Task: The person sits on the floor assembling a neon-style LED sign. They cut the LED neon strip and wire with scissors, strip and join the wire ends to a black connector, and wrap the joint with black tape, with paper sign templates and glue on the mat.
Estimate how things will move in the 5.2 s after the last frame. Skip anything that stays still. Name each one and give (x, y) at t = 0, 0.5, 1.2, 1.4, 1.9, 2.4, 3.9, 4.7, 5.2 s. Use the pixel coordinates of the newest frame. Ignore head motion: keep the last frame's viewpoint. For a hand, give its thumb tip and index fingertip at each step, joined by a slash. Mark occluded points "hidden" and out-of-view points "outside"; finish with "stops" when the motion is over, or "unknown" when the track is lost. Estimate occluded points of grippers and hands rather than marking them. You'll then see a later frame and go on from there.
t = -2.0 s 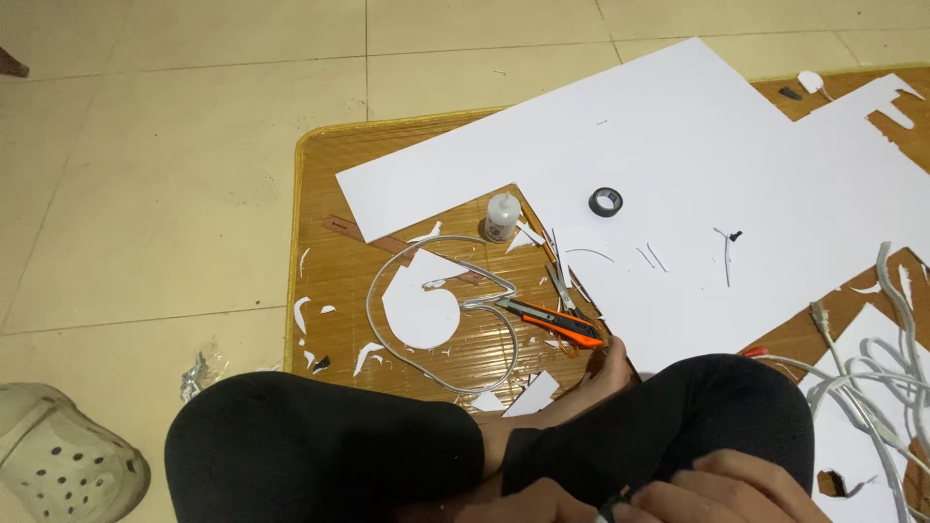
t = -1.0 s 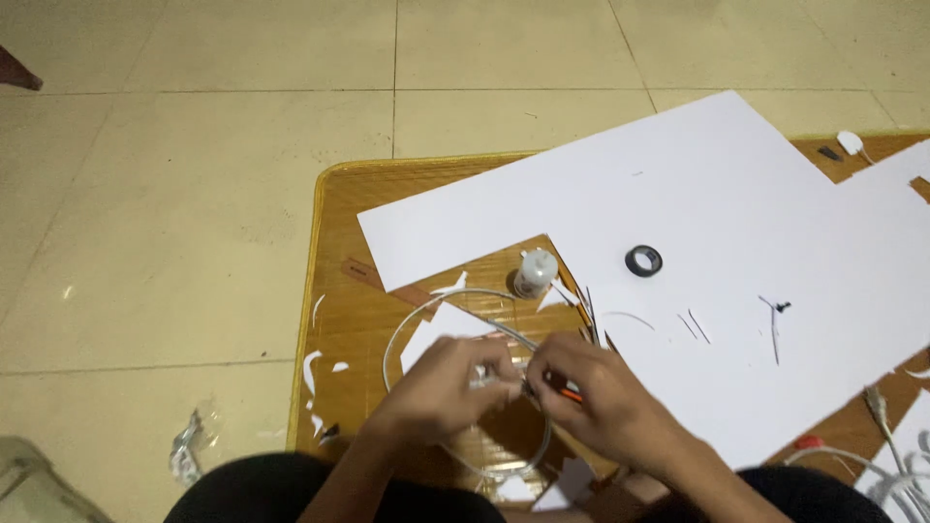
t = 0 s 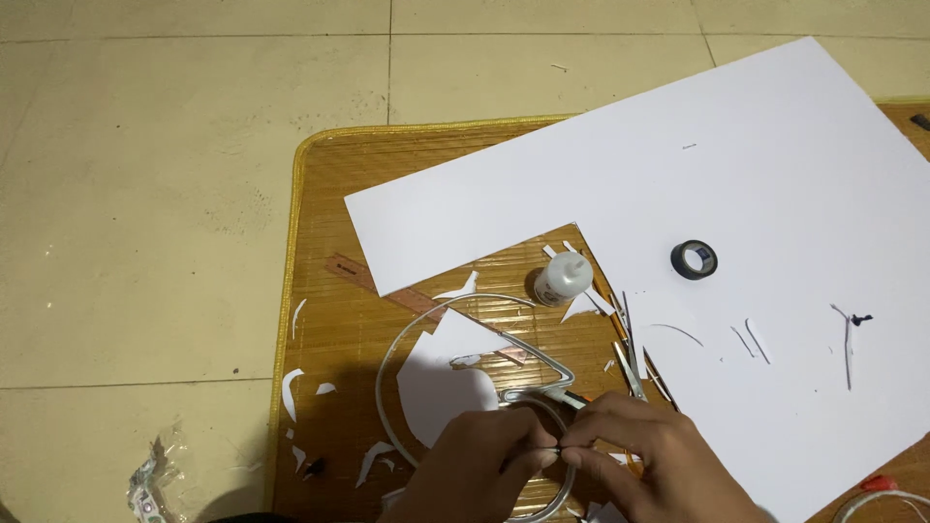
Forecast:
white star-shaped cutout with LED strip: (397, 501) (398, 506) (409, 501) (410, 500) hidden hidden (490, 516) hidden hidden
strip of black tape: hidden hidden hidden (580, 474) (588, 472) (570, 450) (557, 399) (567, 423) (593, 435)
left hand: (547, 460)/(538, 460) (540, 456)/(532, 454) (544, 469)/(547, 470) (559, 479)/(551, 479) (556, 473)/(550, 469) (535, 456)/(547, 443) (549, 421)/(559, 424) (552, 438)/(549, 442) (568, 454)/(568, 460)
right hand: (574, 460)/(569, 469) (569, 456)/(571, 448) (567, 448)/(576, 443) (580, 447)/(578, 473) (585, 447)/(560, 447) (568, 432)/(570, 422) (568, 419)/(563, 432) (589, 438)/(596, 468) (616, 498)/(607, 479)

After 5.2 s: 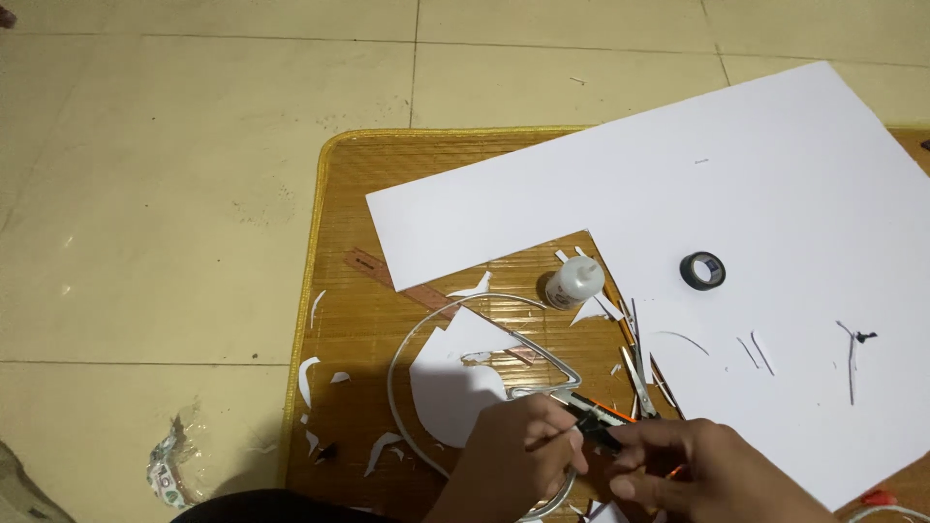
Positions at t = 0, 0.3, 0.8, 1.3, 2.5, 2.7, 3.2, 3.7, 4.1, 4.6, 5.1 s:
white star-shaped cutout with LED strip: hidden hidden (550, 511) hidden (446, 400) (435, 481) (454, 408) (444, 401) (459, 410) (461, 407) (414, 456)
strip of black tape: (597, 430) (601, 442) (600, 443) (594, 447) (587, 417) (589, 411) (574, 414) (575, 411) (590, 420) (596, 444) (580, 454)
left hand: (573, 446)/(573, 452) (578, 461)/(574, 465) (582, 461)/(576, 470) (578, 497)/(574, 498) (540, 411)/(550, 414) (557, 410)/(549, 421) (546, 411)/(544, 419) (554, 427)/(552, 422) (571, 439)/(575, 430) (574, 467)/(565, 459) (549, 463)/(543, 475)
right hand: (618, 492)/(610, 474) (662, 454)/(641, 382) (622, 463)/(606, 465) (595, 434)/(603, 442) (611, 430)/(594, 440) (625, 427)/(616, 397) (593, 408)/(555, 420) (580, 426)/(601, 448) (617, 412)/(607, 437) (599, 434)/(597, 438) (598, 476)/(582, 448)

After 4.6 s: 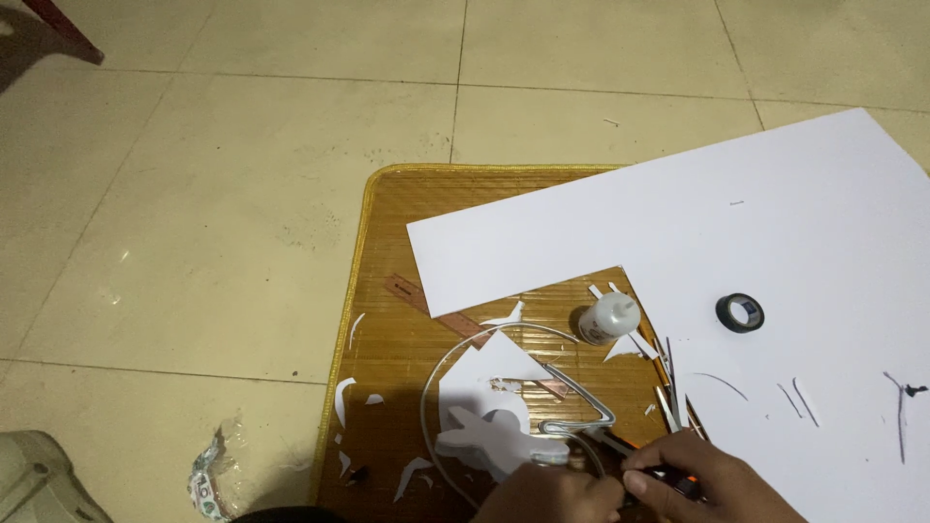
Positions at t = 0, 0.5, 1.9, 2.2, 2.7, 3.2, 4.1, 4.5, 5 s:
white star-shaped cutout with LED strip: (497, 443) (458, 489) (458, 506) (461, 509) (461, 502) (476, 470) (498, 425) (510, 416) (478, 488)
strip of black tape: (634, 491) (621, 498) (610, 457) (622, 449) (641, 467) (624, 478) (635, 489) (638, 477) (654, 471)
left hand: (611, 513)/(602, 504) (591, 505)/(584, 518) (587, 448)/(576, 463) (590, 456)/(588, 457) (598, 475)/(601, 478) (601, 484)/(593, 498) (597, 513)/(602, 504) (620, 496)/(615, 497) (599, 464)/(591, 459)
right hand: (636, 480)/(634, 484) outside/(621, 493) (635, 477)/(628, 495) (629, 490)/(628, 455) (634, 480)/(640, 465) (635, 502)/(619, 493) (635, 460)/(634, 483) (631, 457)/(638, 492) (661, 463)/(635, 416)

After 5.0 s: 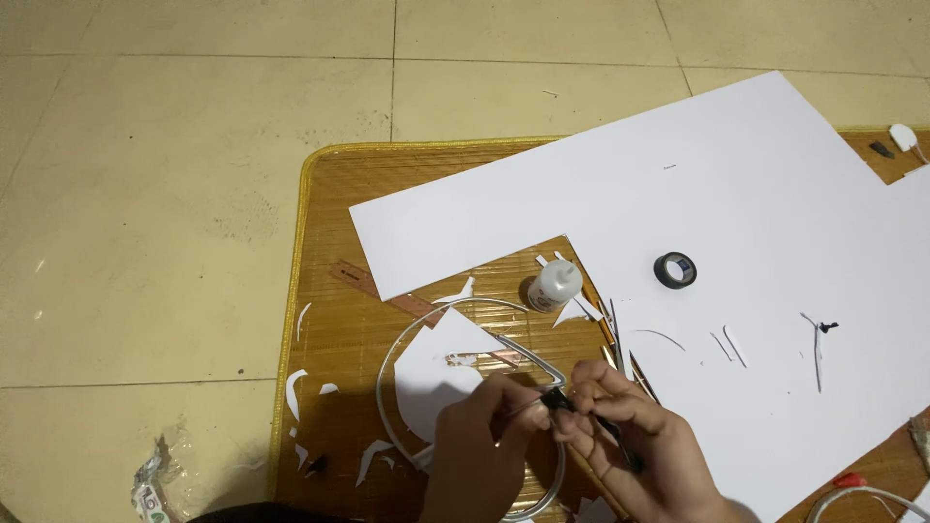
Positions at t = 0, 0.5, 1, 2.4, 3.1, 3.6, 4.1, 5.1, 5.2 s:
white star-shaped cutout with LED strip: (424, 456) (426, 447) (426, 443) (435, 410) (422, 440) (480, 465) (536, 490) (416, 481) (416, 467)
strip of black tape: (593, 420) (585, 417) (580, 404) (578, 423) (595, 444) (567, 412) (547, 400) (571, 432) (573, 441)
left hand: (541, 419)/(533, 416) (540, 415)/(534, 413) (544, 414)/(550, 424) (556, 443)/(558, 431) (544, 432)/(552, 420) (545, 425)/(540, 420) (527, 426)/(530, 411) (546, 452)/(550, 449) (546, 458)/(547, 461)
right hand: (599, 412)/(575, 371) (581, 391)/(555, 383) (564, 413)/(558, 420) (590, 404)/(589, 429) (582, 388)/(557, 392) (567, 426)/(555, 423) (557, 415)/(553, 433) (561, 456)/(576, 447) (561, 468)/(583, 465)

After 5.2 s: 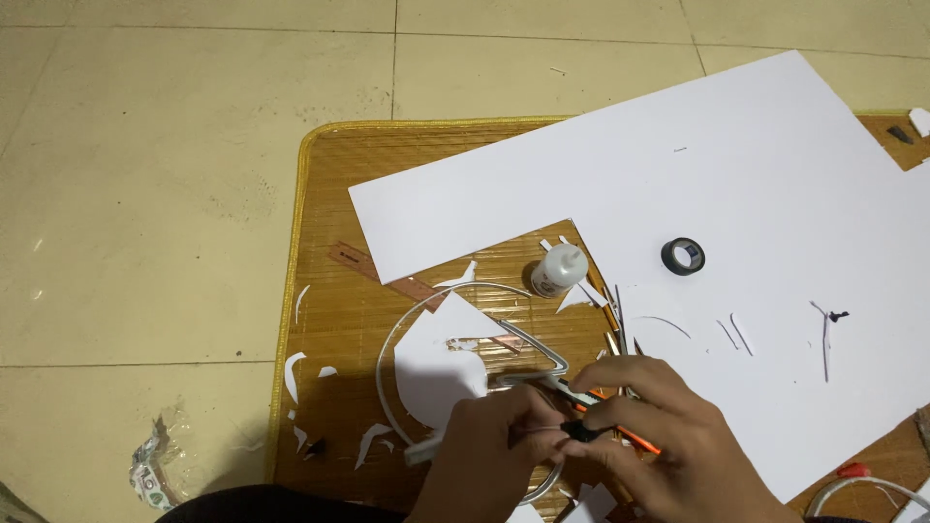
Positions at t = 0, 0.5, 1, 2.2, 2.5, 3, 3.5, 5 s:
white star-shaped cutout with LED strip: (423, 452) (422, 440) hidden (453, 385) (453, 375) hidden hidden (426, 404)
strip of black tape: (584, 430) (569, 427) (572, 440) (582, 426) (609, 435) (581, 398) (619, 415) (564, 385)
left hand: (556, 446)/(556, 449) (557, 453)/(552, 450) (548, 445)/(545, 449) (559, 442)/(549, 442) (577, 440)/(564, 435) (541, 402)/(535, 402) (544, 396)/(536, 399) (549, 395)/(559, 392)
right hand: (572, 457)/(594, 454) (563, 446)/(559, 406) (573, 456)/(559, 442) (590, 393)/(583, 417) (587, 392)/(570, 419) (600, 386)/(566, 379) (646, 374)/(574, 368) (583, 391)/(573, 410)

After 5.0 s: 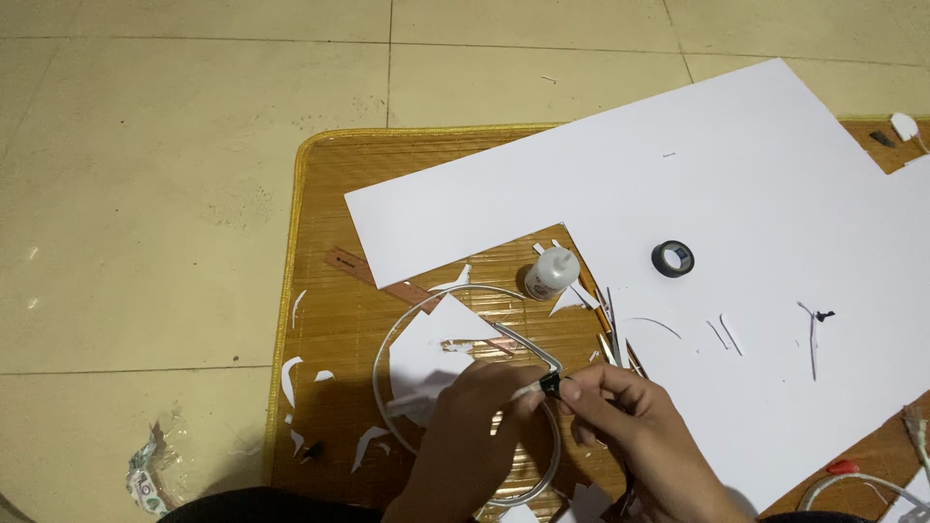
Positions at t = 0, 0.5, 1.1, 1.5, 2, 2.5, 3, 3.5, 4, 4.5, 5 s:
white star-shaped cutout with LED strip: (417, 404) (408, 401) (409, 420) (408, 424) (406, 418) (407, 417) (441, 391) (446, 384) (452, 371) hidden hidden
strip of black tape: (554, 384) (570, 393) (566, 392) (564, 390) (557, 403) (556, 437) (565, 420) (572, 439) (585, 440) (603, 422) (605, 439)
left hand: (536, 393)/(548, 390) (535, 404)/(542, 382) (538, 408)/(538, 391) (532, 408)/(538, 391) (528, 414)/(533, 404) (538, 432)/(535, 425) (549, 436)/(543, 427) (555, 439)/(554, 428) (549, 431)/(552, 424) (547, 412)/(543, 402) (555, 412)/(549, 408)
right hand: (572, 389)/(562, 407) (556, 409)/(572, 392) (558, 408)/(576, 386) (560, 411)/(564, 374) (555, 416)/(544, 403) (556, 423)/(556, 421) (575, 402)/(570, 414) (584, 392)/(576, 413) (570, 394)/(555, 419) (595, 385)/(574, 370) (597, 383)/(566, 369)

